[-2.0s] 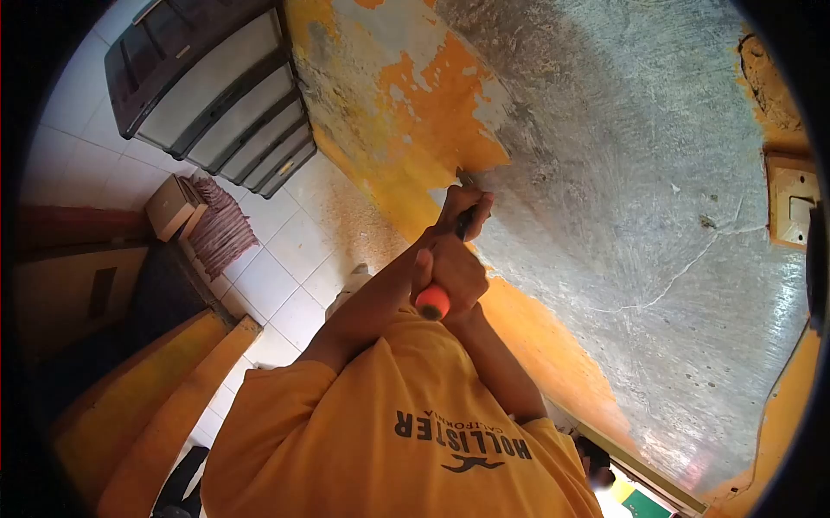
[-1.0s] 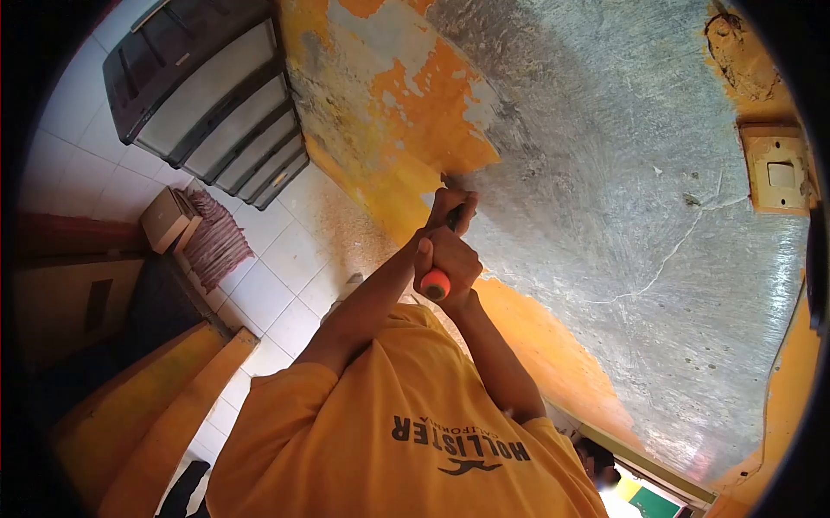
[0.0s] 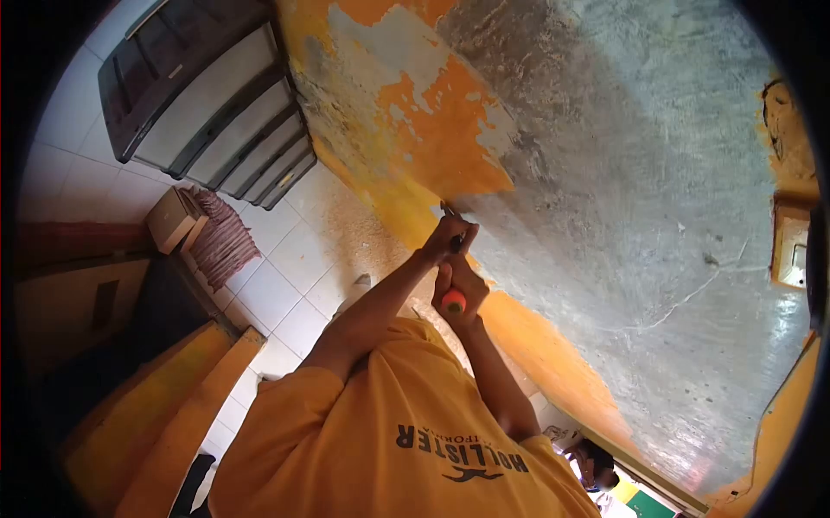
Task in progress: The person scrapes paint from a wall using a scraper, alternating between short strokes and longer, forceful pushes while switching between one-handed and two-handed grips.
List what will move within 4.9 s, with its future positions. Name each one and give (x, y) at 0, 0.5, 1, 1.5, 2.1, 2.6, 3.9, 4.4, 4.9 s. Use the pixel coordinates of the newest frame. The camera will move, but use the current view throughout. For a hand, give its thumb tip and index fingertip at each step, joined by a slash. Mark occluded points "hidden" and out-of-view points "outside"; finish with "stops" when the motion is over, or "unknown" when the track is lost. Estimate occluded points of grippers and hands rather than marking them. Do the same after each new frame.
paint scraper with orange and black handle: (455, 249) (463, 257) (446, 249) (449, 253) (453, 280) (460, 274) (447, 262) stops
left hand: (478, 235)/(463, 247) (487, 224)/(473, 240) (468, 226)/(452, 239) (470, 236)/(454, 245) (445, 256)/(442, 235) (460, 246)/(469, 252) (444, 228)/(455, 243) stops
right hand: (443, 265)/(440, 276) (442, 279)/(443, 293) (432, 268)/(431, 277) (441, 272)/(440, 271) (454, 331)/(465, 303) (460, 330)/(467, 302) (444, 314)/(450, 282) (440, 314)/(449, 283) (436, 310)/(448, 281)

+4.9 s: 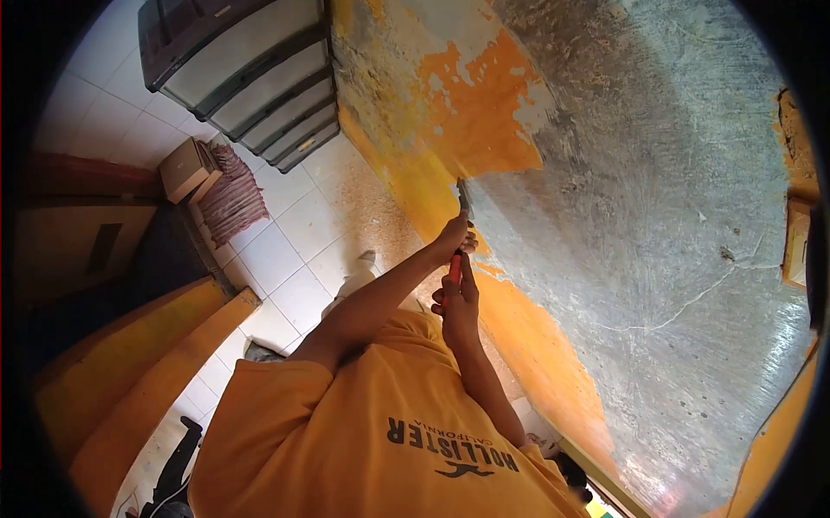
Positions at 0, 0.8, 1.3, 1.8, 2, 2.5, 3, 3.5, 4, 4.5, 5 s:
right hand: (447, 281)/(462, 255) (451, 276)/(464, 250) (445, 273)/(459, 245) (448, 278)/(464, 248) (442, 269)/(456, 243) (457, 282)/(470, 253) (456, 281)/(468, 254) (446, 264)/(461, 245) (449, 266)/(463, 241) (444, 256)/(456, 236) (446, 260)/(453, 239)

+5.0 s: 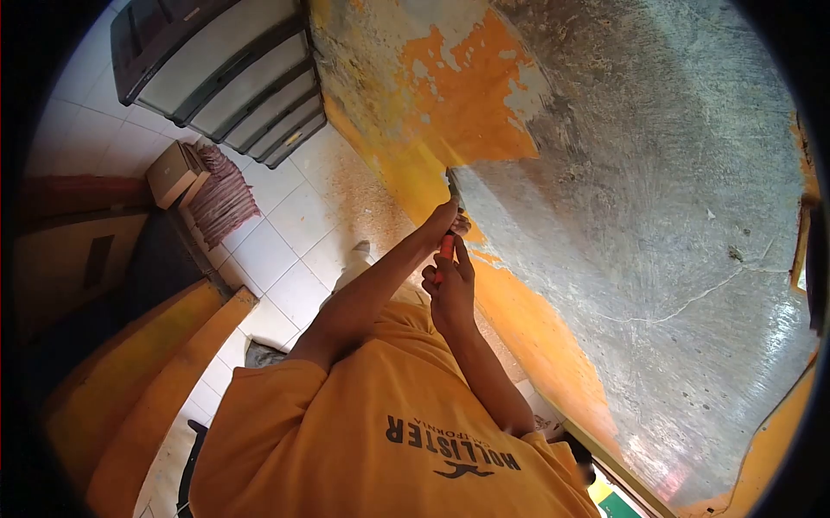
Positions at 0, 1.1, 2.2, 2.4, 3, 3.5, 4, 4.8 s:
paint scraper with orange and black handle: (453, 220) (446, 217) (443, 213) (448, 219) (446, 218) (444, 217) stops
right hand: (439, 257)/(446, 233) (435, 248)/(442, 228) (428, 247)/(442, 226) (428, 250)/(438, 227) (426, 251)/(437, 228) (427, 245)/(439, 225) (415, 243)/(429, 227) (427, 245)/(441, 232)

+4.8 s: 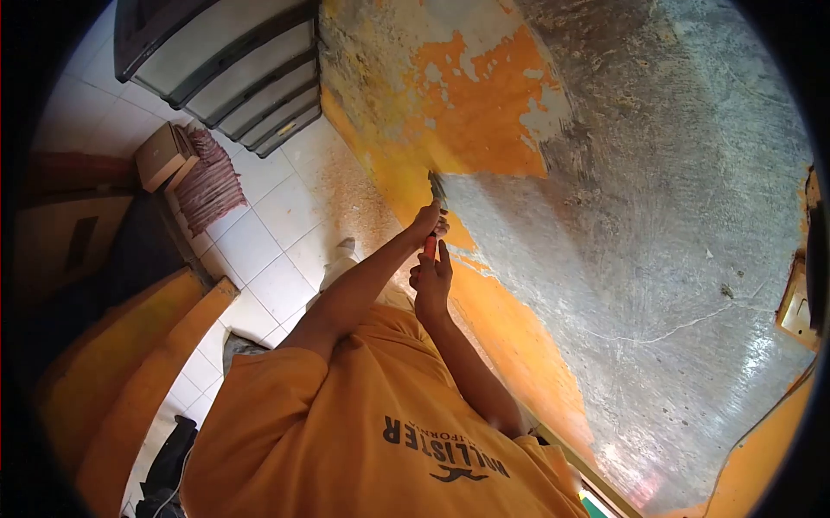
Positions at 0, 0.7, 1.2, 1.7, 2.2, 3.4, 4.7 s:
paint scraper with orange and black handle: (434, 224) (461, 237) (511, 269) (518, 289) (518, 282) (517, 281) (510, 291)
left hand: (437, 196)/(444, 211) (460, 203)/(464, 220) (531, 230)/(523, 240) (535, 237)/(528, 254) (531, 226)/(524, 246) (548, 248)/(535, 255) (530, 238)/(526, 257)
right hand: (423, 253)/(437, 240) (465, 300)/(466, 275) (499, 334)/(513, 299) (504, 346)/(521, 308) (508, 348)/(521, 309) (493, 326)/(509, 296) (492, 357)/(509, 315)

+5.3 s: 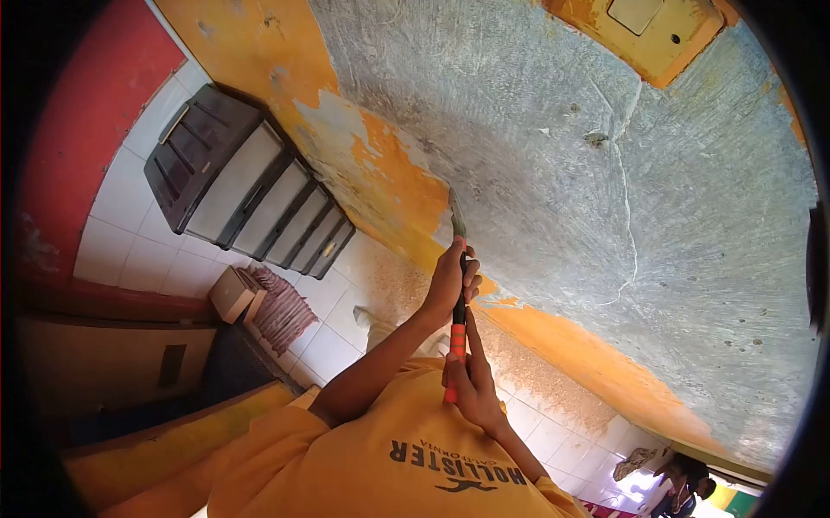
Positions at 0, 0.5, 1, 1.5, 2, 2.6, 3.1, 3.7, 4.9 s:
paint scraper with orange and black handle: (459, 287) (457, 285) (463, 288) (462, 290) (461, 288) (462, 294) (478, 316) (482, 313) (419, 244)
left hand: (458, 235)/(473, 256) (457, 229)/(468, 250) (459, 228)/(467, 252) (458, 227)/(467, 249) (457, 226)/(466, 245) (467, 235)/(473, 256) (455, 260)/(468, 281) (480, 305)/(474, 279) (476, 200)/(452, 225)
right hand: (453, 359)/(470, 314) (451, 353)/(466, 305) (461, 353)/(472, 306) (460, 349)/(470, 304) (462, 350)/(470, 307) (460, 355)/(469, 308) (477, 432)/(488, 363) (567, 353)/(533, 369) (341, 290)/(367, 324)

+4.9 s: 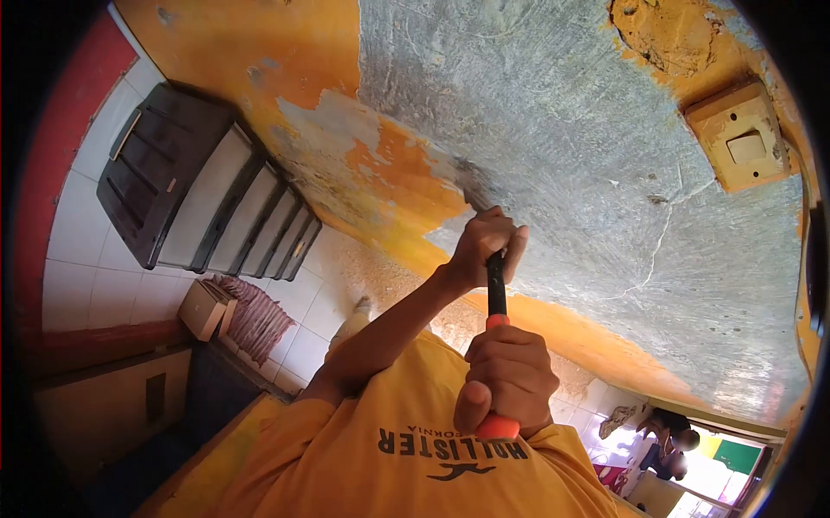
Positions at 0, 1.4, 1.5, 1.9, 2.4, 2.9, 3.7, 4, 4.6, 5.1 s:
paint scraper with orange and black handle: (495, 287) (516, 296) (509, 287) (509, 290) (507, 282) (497, 273) (509, 300) (501, 290) (494, 300) (490, 297)
left hand: (524, 228)/(499, 251) (535, 244)/(509, 265) (526, 237)/(503, 257) (525, 235)/(503, 259) (521, 232)/(498, 254) (501, 235)/(480, 250) (486, 259)/(470, 246) (490, 241)/(478, 236) (485, 244)/(466, 229) (478, 233)/(462, 222)
right hand: (462, 364)/(483, 385) (519, 380)/(521, 395) (520, 363)/(517, 374) (499, 377)/(508, 390) (499, 364)/(511, 375) (514, 345)/(511, 332) (530, 347)/(521, 317) (524, 338)/(514, 309) (513, 350)/(505, 316) (511, 344)/(503, 312)

